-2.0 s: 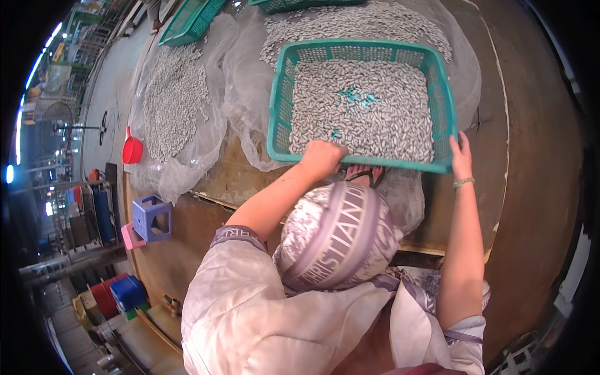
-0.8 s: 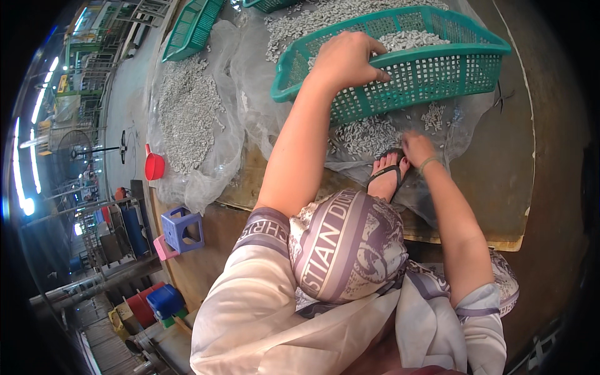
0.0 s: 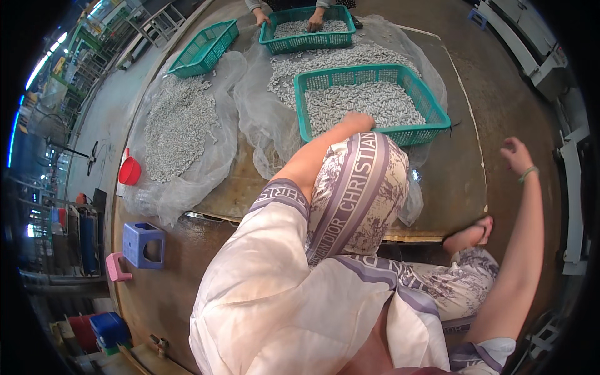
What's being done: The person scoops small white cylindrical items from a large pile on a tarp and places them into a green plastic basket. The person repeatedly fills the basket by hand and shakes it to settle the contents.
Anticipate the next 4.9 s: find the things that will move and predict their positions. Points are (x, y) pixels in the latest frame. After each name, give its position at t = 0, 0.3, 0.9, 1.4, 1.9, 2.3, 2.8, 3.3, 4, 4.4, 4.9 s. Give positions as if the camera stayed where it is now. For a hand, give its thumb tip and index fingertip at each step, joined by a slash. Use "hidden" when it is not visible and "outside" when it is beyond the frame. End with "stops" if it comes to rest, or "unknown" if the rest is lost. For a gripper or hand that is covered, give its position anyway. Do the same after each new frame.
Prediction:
green plastic basket: (367, 105) (370, 105) (369, 129) (361, 126) (352, 116) (351, 114) (354, 90) (340, 104) (341, 131) (349, 125) (348, 125)
batch of small white cylindrical pieces: (364, 103) (370, 100) (367, 133) (362, 135) (353, 126) (354, 123) (356, 109) (348, 118) (348, 143) (355, 147) (360, 140)
left hand: (370, 132)/(369, 129) (353, 126)/(355, 118) (343, 147)/(339, 131) (302, 132)/(292, 123) (288, 117)/(281, 108) (281, 113)/(277, 109) (285, 95)/(279, 88) (277, 98)/(272, 92) (278, 141)/(275, 135) (317, 129)/(302, 114) (367, 117)/(369, 99)
right hand: (502, 151)/(505, 142) (510, 124)/(512, 115) (476, 146)/(478, 150) (436, 131)/(438, 130) (433, 133)/(434, 130) (432, 125)/(434, 122) (440, 110)/(442, 108) (441, 105)/(442, 102) (427, 125)/(426, 119) (421, 112)/(421, 110) (421, 112)/(419, 107)

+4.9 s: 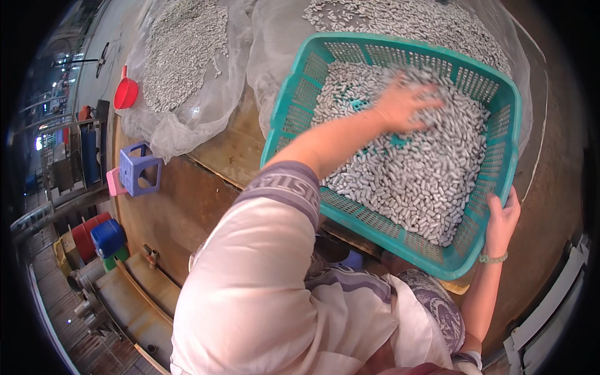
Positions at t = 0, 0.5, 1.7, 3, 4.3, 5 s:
green plastic basket: (396, 150) (403, 151) (410, 150) (401, 151) (394, 147) (400, 136)
batch of small white cylindrical pieces: (403, 152) (401, 147) (401, 142) (388, 145) (397, 147) (386, 145)
left hand: (427, 125)/(443, 105) (428, 201)/(452, 187) (400, 214)/(424, 207) (355, 130)/(374, 108) (406, 126)/(410, 99) (337, 89)/(325, 65)
right hand: (491, 193)/(494, 180) (489, 191)/(491, 181) (485, 191)/(486, 182) (475, 195)/(477, 187) (473, 201)/(476, 193) (460, 202)/(464, 198)

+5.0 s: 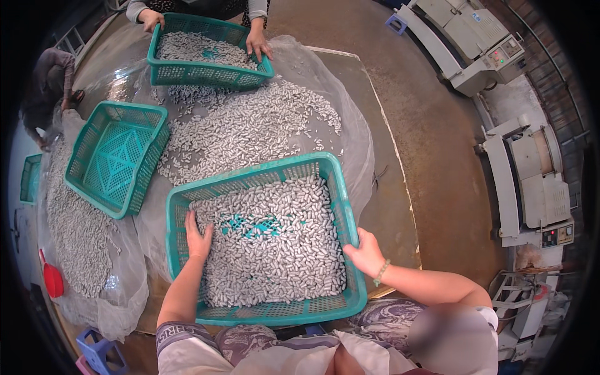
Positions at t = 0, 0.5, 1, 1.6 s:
left hand: (210, 226)/(191, 211) (209, 223)/(192, 211) (224, 215)/(207, 205) (233, 231)/(214, 212)

